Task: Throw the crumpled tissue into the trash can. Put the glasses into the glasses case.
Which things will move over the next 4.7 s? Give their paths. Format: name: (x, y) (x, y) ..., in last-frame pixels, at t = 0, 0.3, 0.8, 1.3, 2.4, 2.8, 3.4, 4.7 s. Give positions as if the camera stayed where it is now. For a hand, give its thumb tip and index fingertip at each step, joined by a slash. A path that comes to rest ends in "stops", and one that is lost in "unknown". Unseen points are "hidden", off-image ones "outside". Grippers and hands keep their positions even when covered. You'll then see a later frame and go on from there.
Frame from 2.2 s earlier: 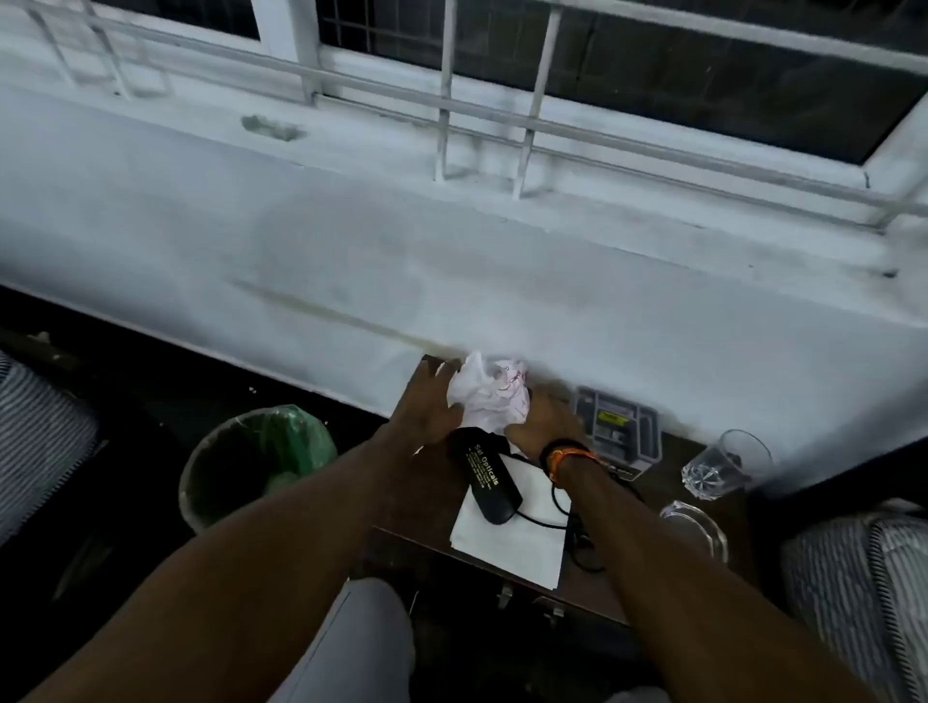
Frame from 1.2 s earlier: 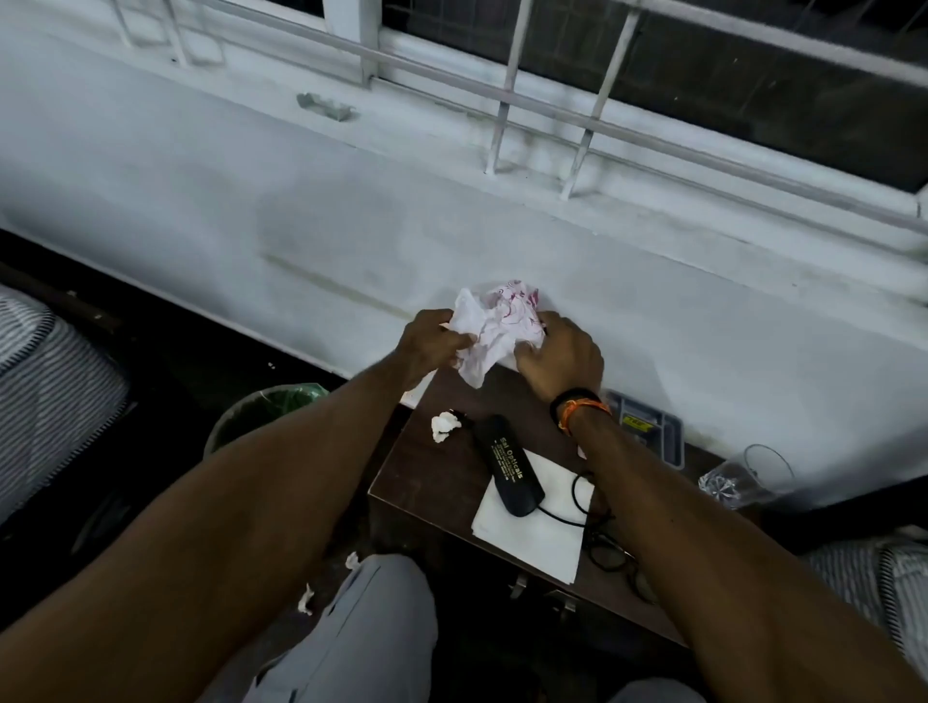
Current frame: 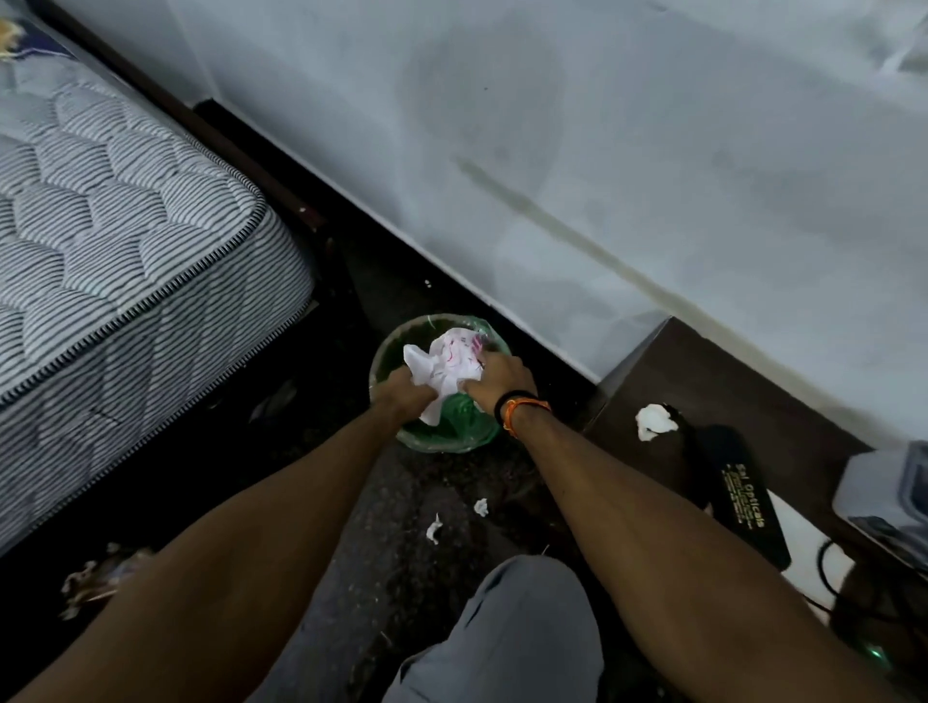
large crumpled white tissue with pink marks: (445, 365) (450, 400) stops
small white tissue wad: (655, 422) (655, 422) (655, 422) (649, 433) (846, 545) (849, 560) (847, 553) hidden
left hand: (437, 393)/(421, 380) (450, 404)/(428, 393) (546, 394)/(549, 385) (646, 450)/(665, 428) (859, 567)/(868, 565) (859, 585)/(882, 589) (855, 575)/(874, 583) (508, 412)/(520, 412)
right hand: (462, 380)/(476, 368) (486, 391)/(493, 382) (587, 372)/(572, 361) (815, 464)/(789, 448) outside outside outside (573, 420)/(558, 414)

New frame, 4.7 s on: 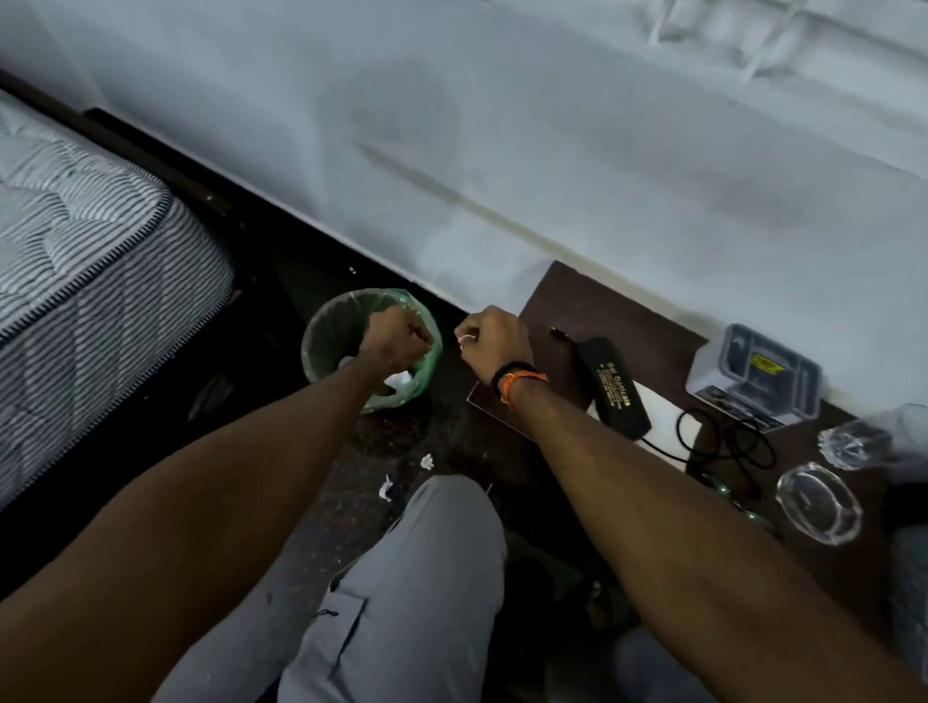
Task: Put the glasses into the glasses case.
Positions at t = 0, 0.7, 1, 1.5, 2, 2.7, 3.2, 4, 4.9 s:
thin twisted white paper scrap: (386, 488) (386, 488) (386, 488) (386, 488) (382, 464) (375, 423) hidden hidden hidden
tiny crumpled white paper scrap: (426, 462) (426, 462) hidden hidden hidden (385, 415) hidden hidden hidden
left hand: (420, 347)/(430, 346) (366, 359)/(364, 339) (389, 406)/(377, 414) (390, 481)/(389, 465) (383, 495)/(390, 478) (381, 425)/(382, 424) (368, 368)/(348, 329) (478, 369)/(479, 344) (603, 404)/(613, 349)
right hand: (471, 342)/(460, 340) (402, 356)/(397, 337) (396, 409)/(388, 402) (409, 465)/(412, 460) (423, 469)/(423, 465) (389, 411)/(388, 408) (393, 347)/(384, 347) (527, 361)/(509, 353) (627, 418)/(642, 396)

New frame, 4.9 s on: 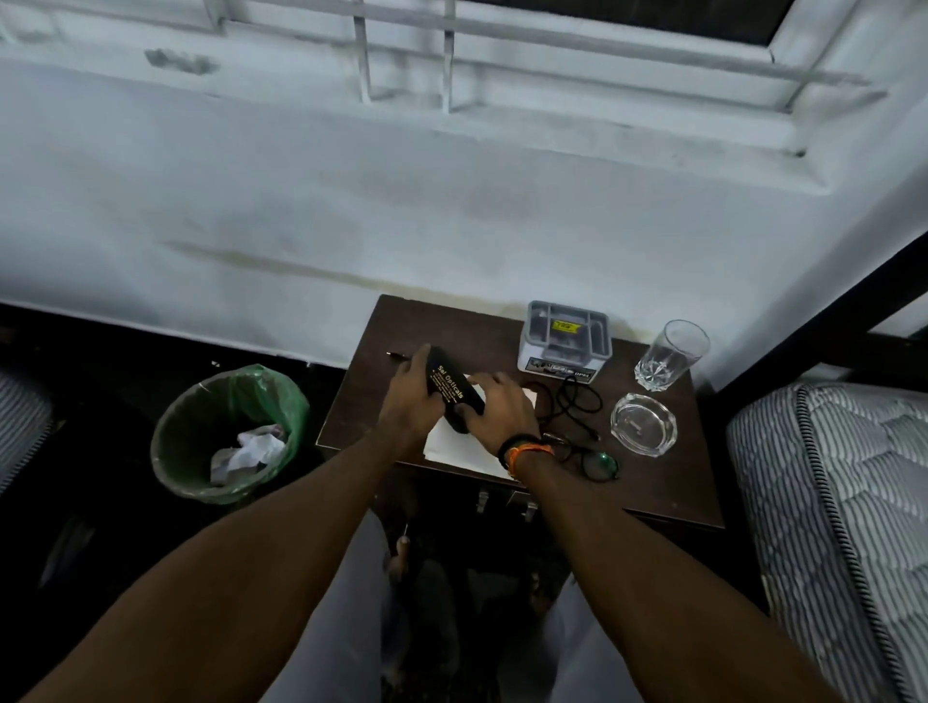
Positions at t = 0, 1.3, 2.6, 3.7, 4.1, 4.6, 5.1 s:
black glasses case with gold lettering: (452, 388) (513, 345) (472, 318) (481, 327) (515, 354) (514, 344) (509, 339)
black-framed glasses: (584, 459) (584, 459) (584, 459) (579, 429) (534, 350) (513, 364) (507, 359)
left hand: (433, 402)/(431, 352) (493, 330)/(469, 316) (464, 345)/(436, 300) (472, 355)/(448, 308) (500, 384)/(486, 329) (502, 382)/(486, 327) (501, 372)/(483, 323)
right hand: (459, 407)/(470, 384) (524, 355)/(540, 324) (561, 352)/(556, 364) (578, 427)/(573, 413) (544, 349)/(540, 336) (524, 355)/(518, 347) (520, 350)/(515, 341)

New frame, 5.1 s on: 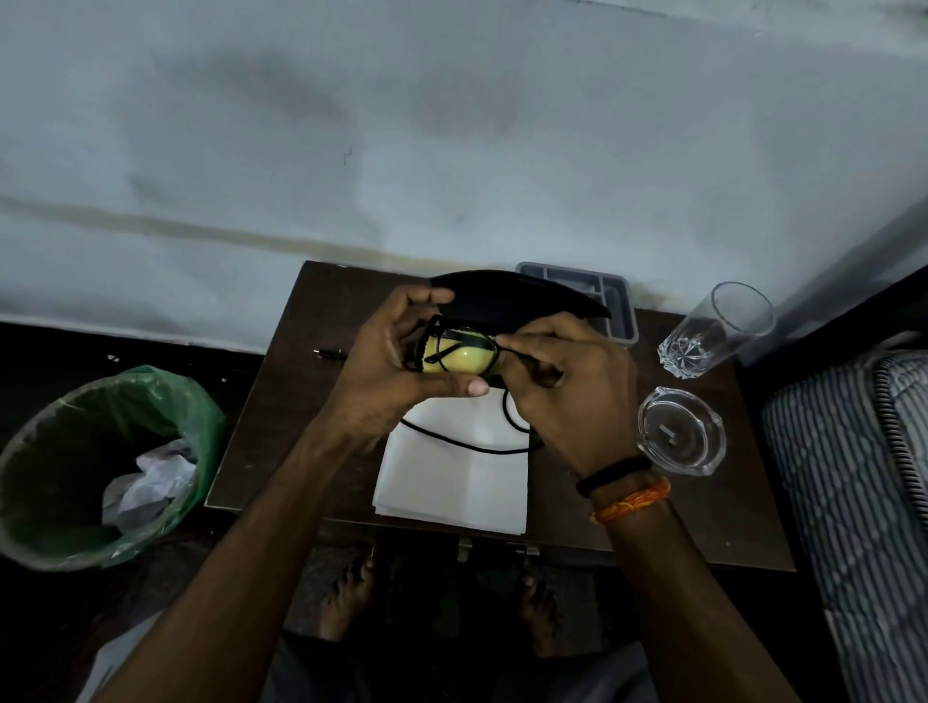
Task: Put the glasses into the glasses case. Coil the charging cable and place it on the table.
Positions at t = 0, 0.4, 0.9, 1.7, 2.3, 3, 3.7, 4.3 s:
black glasses case with gold lettering: (493, 330) (490, 331) (483, 346) (456, 361) (409, 331) (425, 316) (419, 322) (419, 322)
black charging cable: (512, 433) (512, 433) (512, 433) (512, 433) (512, 433) (512, 433) (530, 410) (550, 405)
left hand: (483, 389)/(449, 304) (470, 373)/(435, 293) (463, 368)/(450, 299) (428, 403)/(410, 351) (406, 369)/(374, 309) (391, 358)/(369, 309) (338, 370)/(360, 348) (406, 390)/(412, 379)
right hand: (511, 348)/(502, 334) (619, 302)/(614, 299) (534, 329)/(537, 319) (500, 352)/(508, 325) (506, 346)/(508, 331) (515, 362)/(512, 359) (435, 432)/(436, 424) (468, 413)/(452, 402)

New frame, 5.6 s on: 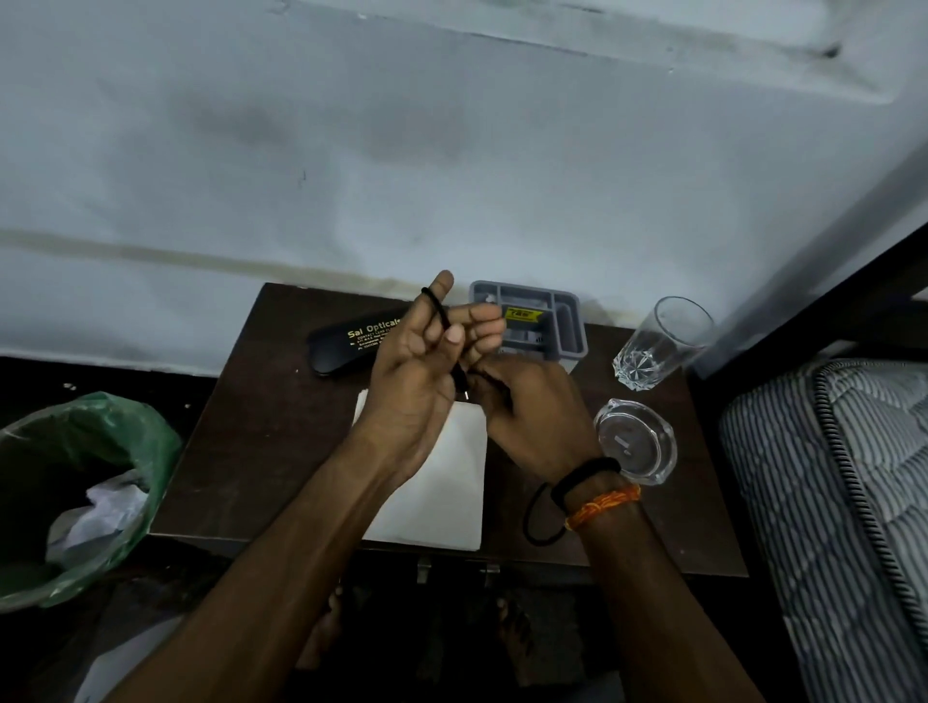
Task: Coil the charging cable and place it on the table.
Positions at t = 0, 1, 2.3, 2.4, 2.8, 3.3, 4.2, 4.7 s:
black charging cable: (461, 375) (501, 358) (479, 372) (484, 374) (502, 362) (472, 344) (492, 358) (494, 357)
left hand: (460, 331)/(449, 281) (459, 376)/(485, 367) (466, 338)/(470, 293) (477, 346)/(487, 299) (493, 378)/(499, 397) (459, 342)/(489, 311) (488, 370)/(500, 384) (482, 351)/(494, 381)
right hand: (485, 380)/(477, 387) (502, 335)/(505, 327) (479, 388)/(496, 416) (482, 388)/(493, 411) (492, 363)/(509, 376) (501, 350)/(489, 378) (498, 366)/(509, 379) (507, 357)/(502, 350)

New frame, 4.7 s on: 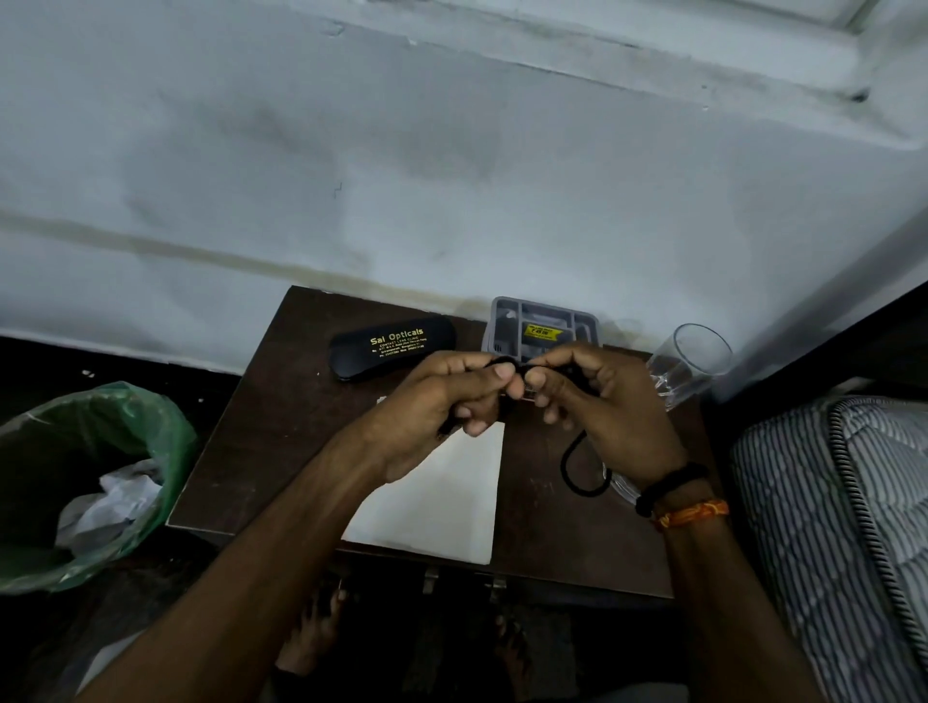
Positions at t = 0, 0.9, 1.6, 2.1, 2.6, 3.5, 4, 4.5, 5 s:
black charging cable: (518, 374) (494, 343) (513, 371) (494, 370) (507, 366) (504, 385) (498, 366) (481, 322) (488, 340)
left hand: (508, 368)/(517, 397) (465, 346)/(482, 373) (489, 361)/(501, 385) (479, 356)/(490, 372) (487, 358)/(498, 376) (504, 422)/(498, 452) (451, 370)/(446, 399) (414, 315)/(418, 349) (458, 343)/(471, 363)
right hand: (532, 375)/(526, 368) (556, 349)/(529, 335) (533, 362)/(526, 391) (538, 368)/(535, 360) (546, 360)/(547, 354) (557, 350)/(551, 356) (720, 346)/(713, 358) (554, 406)/(550, 432) (562, 339)/(510, 350)

